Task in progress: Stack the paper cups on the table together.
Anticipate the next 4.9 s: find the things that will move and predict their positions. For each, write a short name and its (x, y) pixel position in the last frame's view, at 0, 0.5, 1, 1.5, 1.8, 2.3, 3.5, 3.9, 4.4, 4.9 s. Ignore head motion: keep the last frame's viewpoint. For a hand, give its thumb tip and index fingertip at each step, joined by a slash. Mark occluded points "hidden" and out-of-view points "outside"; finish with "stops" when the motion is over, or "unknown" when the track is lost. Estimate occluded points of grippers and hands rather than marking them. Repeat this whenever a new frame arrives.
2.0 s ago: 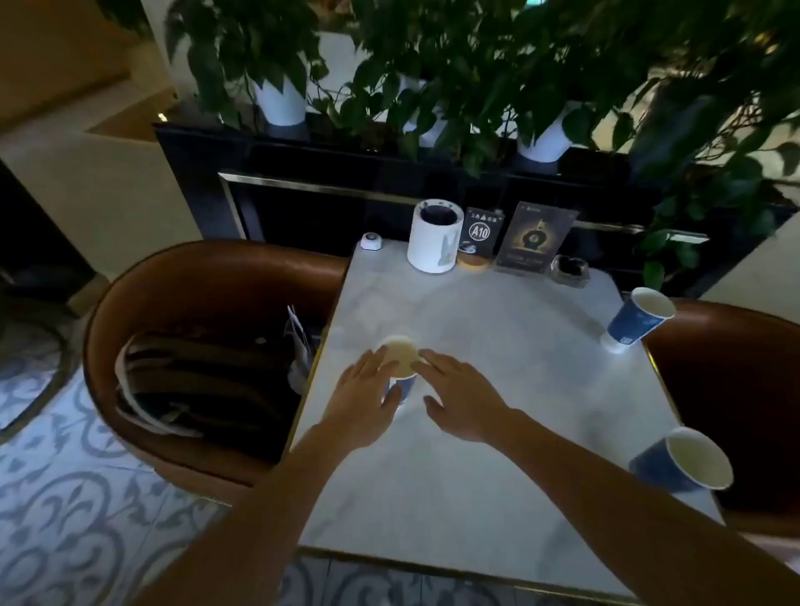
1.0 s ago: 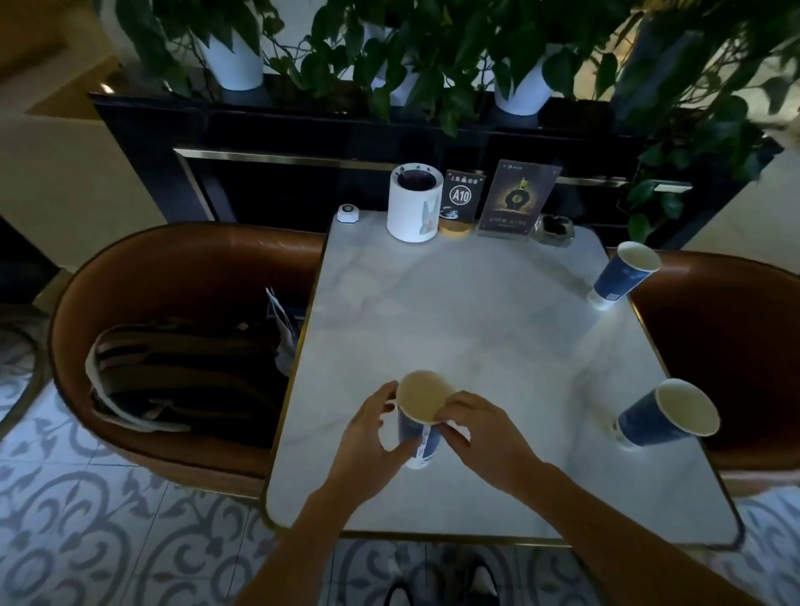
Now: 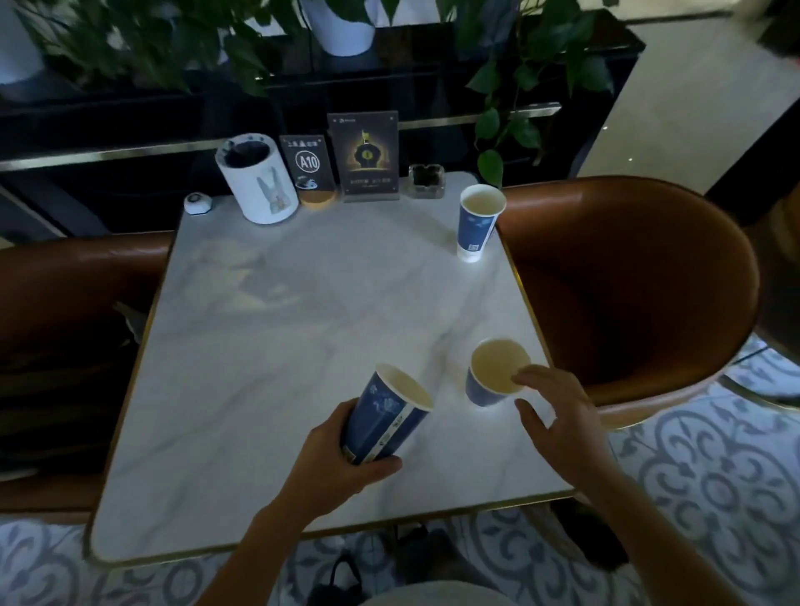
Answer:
blue paper cup: (385, 419) (386, 421) (388, 413) (404, 417) (409, 416) (412, 416) (398, 327) (387, 321) (395, 339) (406, 379)
blue paper cup: (496, 372) (510, 351) (491, 353) (470, 362) (456, 374) (425, 399) (406, 320) (395, 314) (403, 329) (415, 367)
blue paper cup: (478, 221) (478, 221) (478, 221) (478, 221) (478, 221) (478, 221) (478, 220) (474, 224) (499, 209) (499, 241)
left hand: (399, 464)/(375, 409) (403, 464)/(374, 414) (407, 455)/(378, 404) (418, 456)/(396, 405) (423, 456)/(404, 407) (427, 444)/(414, 409) (413, 351)/(394, 321) (402, 346)/(385, 320) (408, 366)/(392, 339) (419, 412)/(398, 378)
right hand: (519, 405)/(516, 380) (519, 358)/(525, 349) (535, 326)/(529, 341) (507, 325)/(499, 343) (487, 335)/(481, 354) (440, 362)/(436, 389) (498, 219)/(496, 205) (484, 216)/(486, 212) (516, 189)/(529, 199) (548, 207)/(542, 216)

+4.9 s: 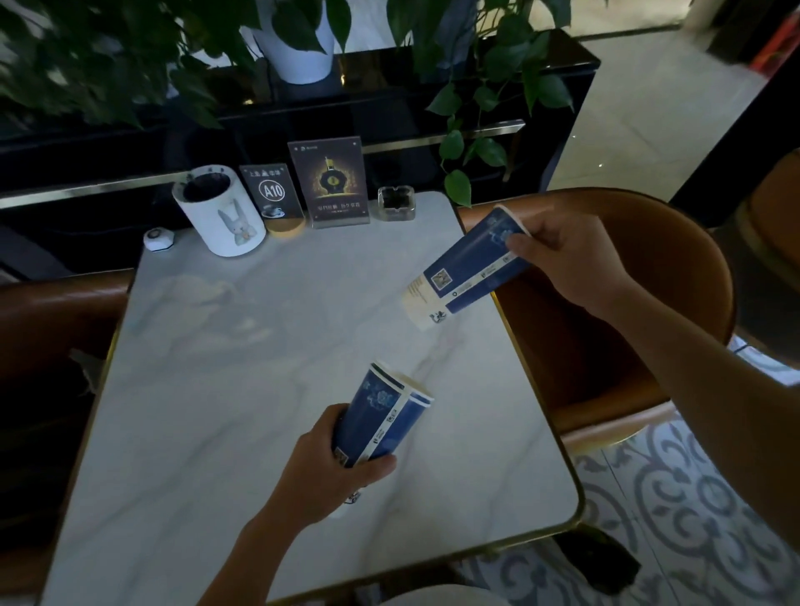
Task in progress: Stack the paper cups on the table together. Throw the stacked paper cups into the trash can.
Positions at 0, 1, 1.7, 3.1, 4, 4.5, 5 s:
blue paper cup: (376, 425) outside outside (663, 596) (620, 564) stops
blue paper cup: (388, 407) outside outside (676, 604) (621, 564) stops
blue paper cup: (468, 266) outside outside outside (623, 563) stops
left hand: (392, 461)/(368, 423) outside outside (643, 590)/(628, 565) (615, 573)/(619, 566) (590, 605)/outside outside
right hand: (511, 234)/(506, 244) outside outside outside (619, 573)/(606, 564) outside outside

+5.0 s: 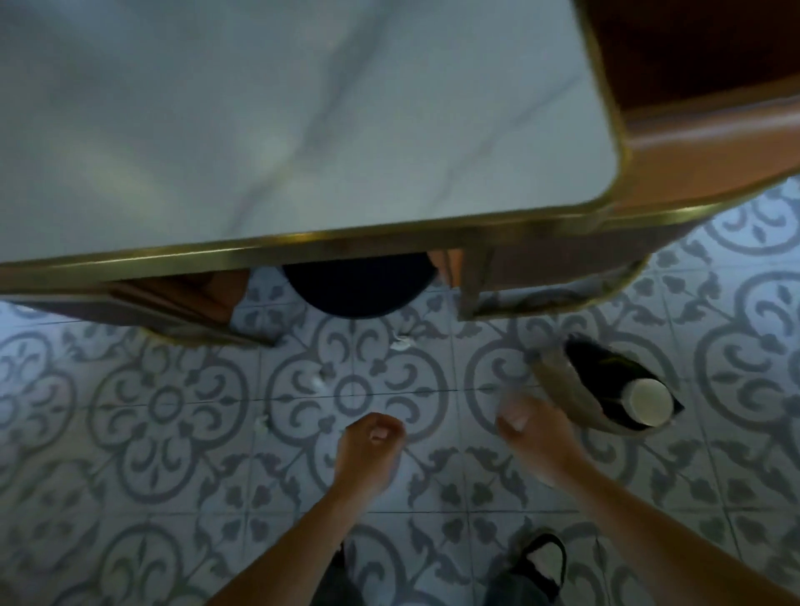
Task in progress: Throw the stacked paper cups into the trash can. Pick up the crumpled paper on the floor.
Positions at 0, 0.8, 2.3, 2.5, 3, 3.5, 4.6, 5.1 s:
crumpled white paper: (262, 424) (262, 424) (262, 424) (261, 417) (265, 412) (275, 377) (302, 372) (313, 369)
crumpled white paper: (321, 379) (321, 379) (321, 379) (319, 381) (317, 375) (330, 353) hidden hidden
left hand: (405, 427)/(405, 430) (231, 397)/(236, 397) (272, 431)/(272, 417) (274, 430)/(270, 415) (272, 413)/(269, 411) (280, 370)/(280, 366) (299, 352)/(308, 354) (309, 347)/(322, 354)
right hand: (499, 419)/(499, 424) (297, 376)/(297, 374) (324, 392)/(311, 375) (329, 396)/(314, 379) (322, 389)/(314, 374) (332, 363)/(324, 356) (366, 346)/(358, 345) (388, 354)/(392, 345)

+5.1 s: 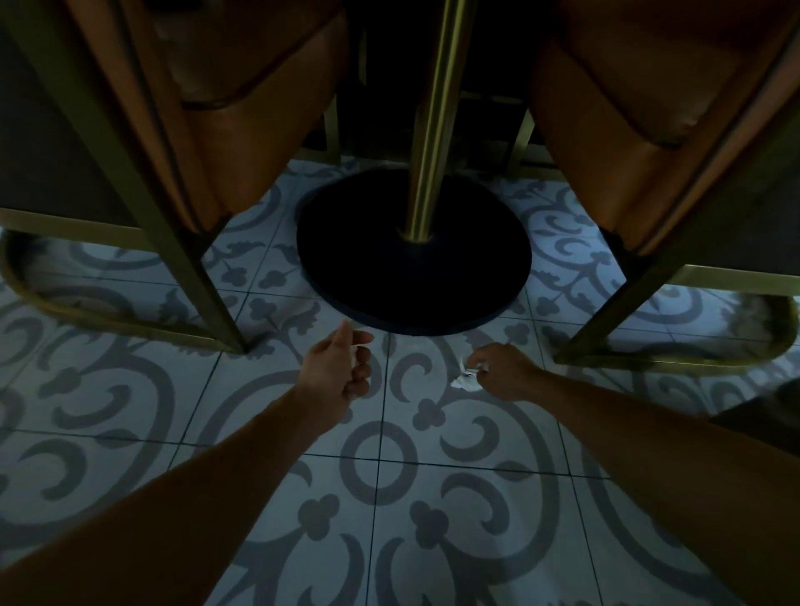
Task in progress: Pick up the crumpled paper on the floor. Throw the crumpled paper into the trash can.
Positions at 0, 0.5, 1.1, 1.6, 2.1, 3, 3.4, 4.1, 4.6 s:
crumpled white paper: (352, 361) (356, 365) (352, 366) (330, 349) (241, 191) hidden hidden outside outside
crumpled white paper: (468, 379) (463, 382) (467, 406) (464, 361) (606, 279) hidden hidden outside outside
left hand: (349, 322)/(370, 341) (353, 330)/(375, 347) (351, 332)/(373, 346) (327, 310)/(351, 329) (241, 127)/(287, 158) unknown
right hand: (472, 379)/(472, 369) (475, 402)/(457, 368) (466, 427)/(473, 398) (459, 361)/(458, 365) (388, 154)/(418, 209) unknown

